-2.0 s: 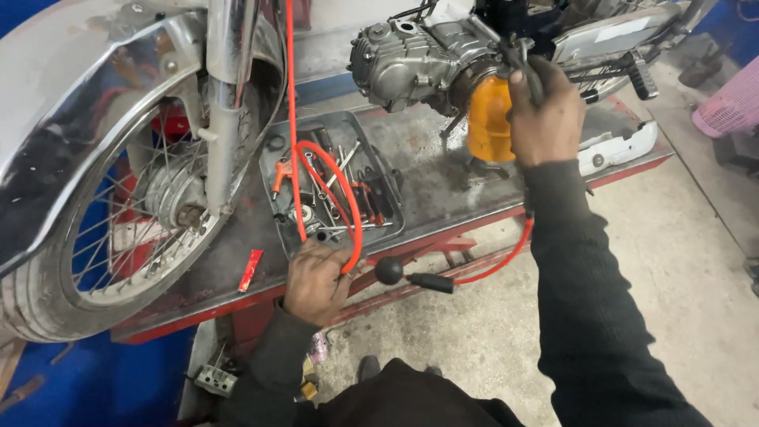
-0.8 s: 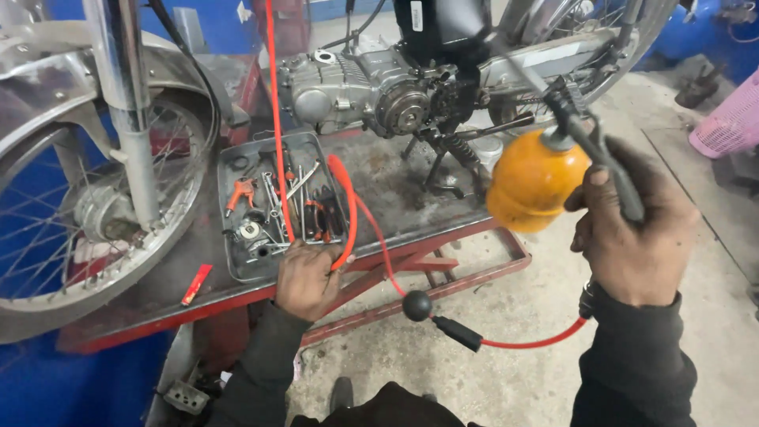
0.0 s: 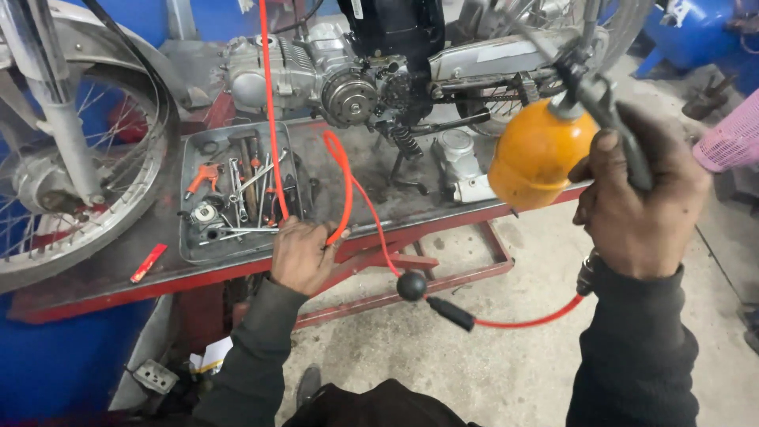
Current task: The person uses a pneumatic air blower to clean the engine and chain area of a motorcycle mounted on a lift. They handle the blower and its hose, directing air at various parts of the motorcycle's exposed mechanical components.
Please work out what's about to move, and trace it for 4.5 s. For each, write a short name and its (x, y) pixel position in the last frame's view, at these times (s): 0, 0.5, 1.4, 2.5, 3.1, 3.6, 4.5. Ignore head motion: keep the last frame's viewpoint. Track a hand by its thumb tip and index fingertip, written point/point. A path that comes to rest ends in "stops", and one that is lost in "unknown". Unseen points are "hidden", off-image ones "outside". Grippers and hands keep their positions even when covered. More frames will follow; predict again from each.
air spray gun with orange canister: (555, 126) (550, 135) (405, 116) (713, 53) outside outside (725, 76)
red air hose: (349, 196) (361, 195) (328, 190) (368, 181) (406, 117) (413, 122) (420, 142)
left hand: (340, 238)/(334, 233) (346, 239)/(333, 245) (326, 239)/(330, 230) (362, 220)/(348, 223) (376, 191)/(373, 179) (398, 189)/(391, 182) (404, 196)/(398, 192)
right hand: (606, 130)/(612, 103) (600, 151)/(600, 124) (474, 157)/(474, 107) (757, 75)/outside outside outside outside

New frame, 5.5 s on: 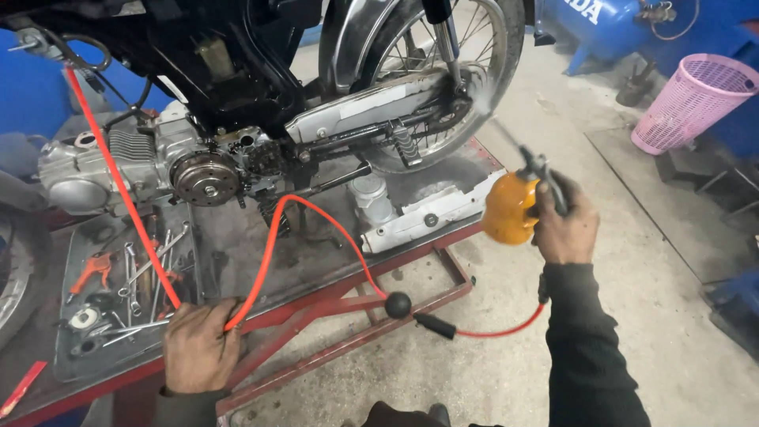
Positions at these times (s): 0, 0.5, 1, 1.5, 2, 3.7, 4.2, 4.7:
air spray gun with orange canister: (522, 185) (516, 201) (463, 224) (355, 265) (263, 302) (237, 317) hidden hidden
red air hose: (274, 228) (274, 233) (259, 251) (244, 274) (247, 298) (237, 265) hidden hidden
motorcycle rear wheel: (433, 77) (433, 77) (433, 77) (433, 77) (433, 77) (439, 65) (438, 79) (431, 57)
left hand: (235, 323)/(238, 304) (234, 326)/(236, 309) (221, 334)/(224, 317) (210, 343)/(207, 326) (228, 366)/(211, 313) (227, 315)/(213, 302) unknown
right hand: (545, 183)/(548, 173) (538, 197)/(540, 186) (493, 232)/(496, 212) (387, 288)/(387, 262) (290, 343)/(293, 312) (446, 136)/(427, 145) (473, 133)/(470, 141) (461, 19)/(444, 12)

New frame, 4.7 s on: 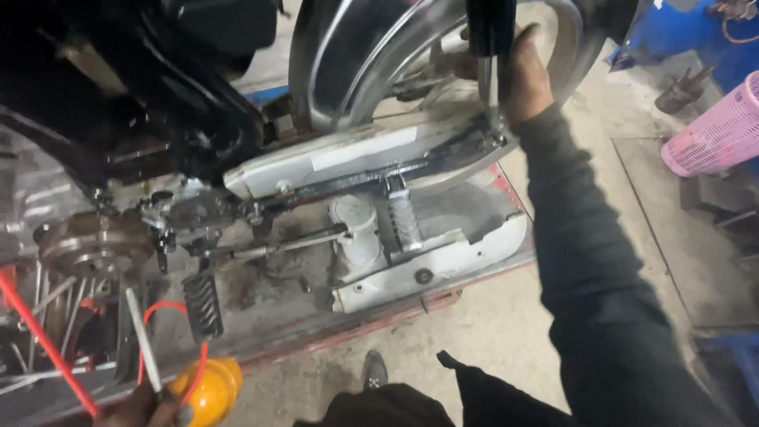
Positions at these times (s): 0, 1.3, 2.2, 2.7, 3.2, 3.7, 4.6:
motorcycle rear wheel: (468, 89) (436, 142) stops
right hand: (526, 40)/(501, 18) outside outside outside outside outside outside

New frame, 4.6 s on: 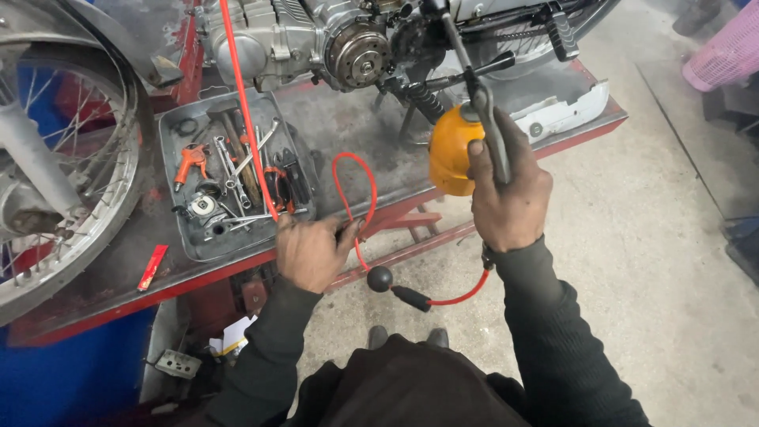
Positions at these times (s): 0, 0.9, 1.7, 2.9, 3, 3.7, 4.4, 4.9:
air spray gun with orange canister: (468, 126) (450, 176) (450, 162) (211, 220) (182, 245) (232, 175) (232, 200) (315, 49)
red air hose: (372, 195) (378, 208) (390, 198) (245, 228) (222, 242) (287, 249) (326, 241) (350, 206)
left hand: (356, 227)/(339, 238) (362, 229)/(344, 240) (383, 231)/(359, 239) (230, 272)/(210, 277) (232, 270)/(217, 274) (293, 263)/(275, 260) (325, 252)/(315, 237) (340, 245)/(329, 246)
right hand: (476, 147)/(495, 115) (455, 189)/(466, 162) (485, 183)/(486, 148) (268, 263)/(263, 212) (249, 286)/(238, 238) (260, 177)/(267, 135) (323, 227)/(301, 162) (433, 105)/(426, 1)

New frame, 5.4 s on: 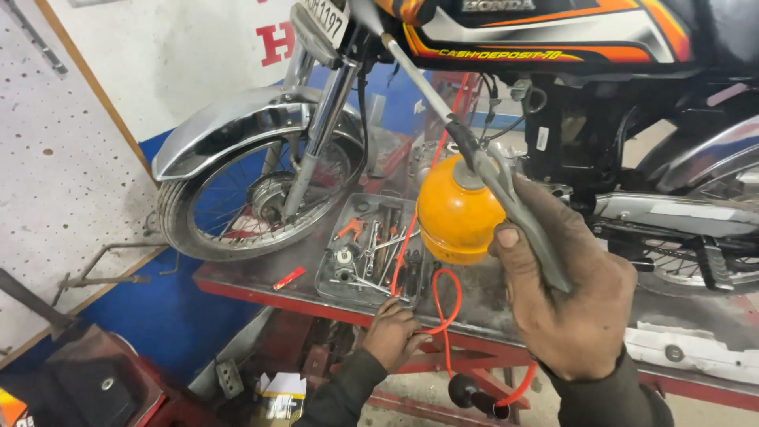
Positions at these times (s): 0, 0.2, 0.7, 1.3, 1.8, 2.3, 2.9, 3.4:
air spray gun with orange canister: (466, 185) (498, 178) (585, 171) (621, 269) (474, 305) (508, 338) (607, 313) (573, 328)
red air hose: (457, 302) (459, 307) (467, 311) (448, 306) (431, 320) (443, 327) (488, 288) (460, 268)
left hand: (428, 336)/(420, 334) (434, 337)/(422, 335) (440, 339)/(429, 338) (421, 333)/(408, 330) (406, 338)/(397, 330) (413, 338)/(407, 330) (452, 298)/(443, 293) (451, 241)/(454, 239)
right hand: (509, 233)/(525, 181) (560, 240)/(576, 182) (664, 222)/(671, 155) (643, 314)/(685, 286) (496, 320)/(504, 301) (525, 352)/(539, 340) (616, 356)/(647, 344) (602, 376)/(603, 369)

